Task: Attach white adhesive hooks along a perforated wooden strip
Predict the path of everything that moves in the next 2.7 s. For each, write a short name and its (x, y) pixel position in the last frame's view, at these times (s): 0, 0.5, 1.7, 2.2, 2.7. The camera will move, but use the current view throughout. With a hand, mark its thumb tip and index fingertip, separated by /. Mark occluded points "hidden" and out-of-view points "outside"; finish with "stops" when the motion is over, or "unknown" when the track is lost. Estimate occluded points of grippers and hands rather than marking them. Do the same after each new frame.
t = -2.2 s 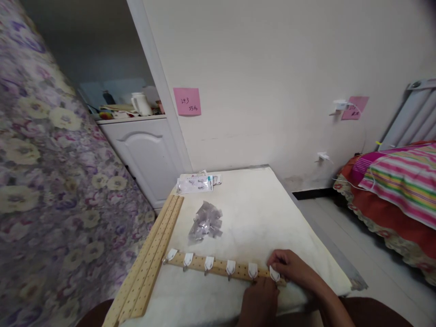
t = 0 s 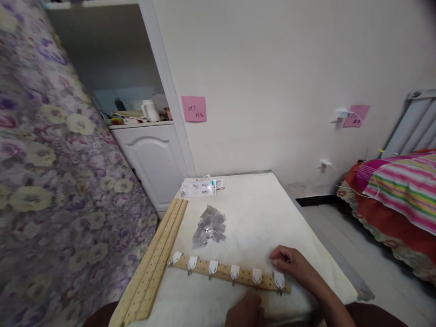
left hand: (253, 311)/(258, 304) (256, 298)/(256, 290) (253, 309)/(255, 291) unknown
right hand: (273, 264)/(273, 263) (260, 277)/(256, 271) (258, 282)/(254, 275) (226, 282)/(228, 266) (217, 269)/(212, 262)

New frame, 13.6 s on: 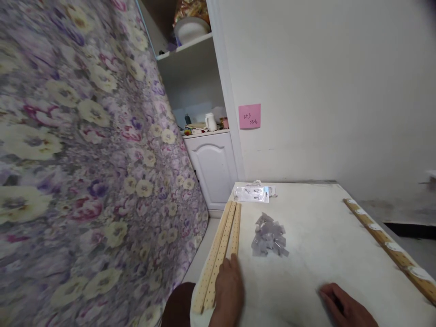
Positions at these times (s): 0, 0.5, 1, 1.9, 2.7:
plain perforated wooden strip: (234, 250) (237, 244) (300, 292) (305, 291) (298, 285)
left hand: (228, 277)/(233, 256) (233, 268)/(232, 249) (266, 296)/(274, 280) (253, 280)/(252, 266) (246, 279)/(248, 264)

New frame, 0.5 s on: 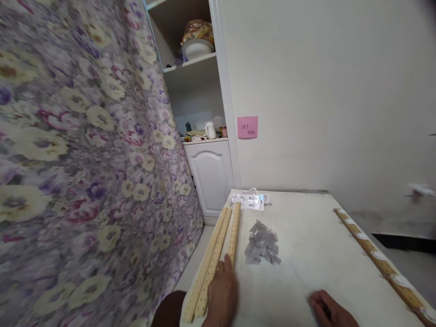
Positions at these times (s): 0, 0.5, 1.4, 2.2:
plain perforated wooden strip: (231, 252) (291, 300) (296, 300) (289, 294)
left hand: (226, 276)/(226, 256) (258, 305)/(266, 289) (245, 289)/(246, 274) (239, 288)/(242, 272)

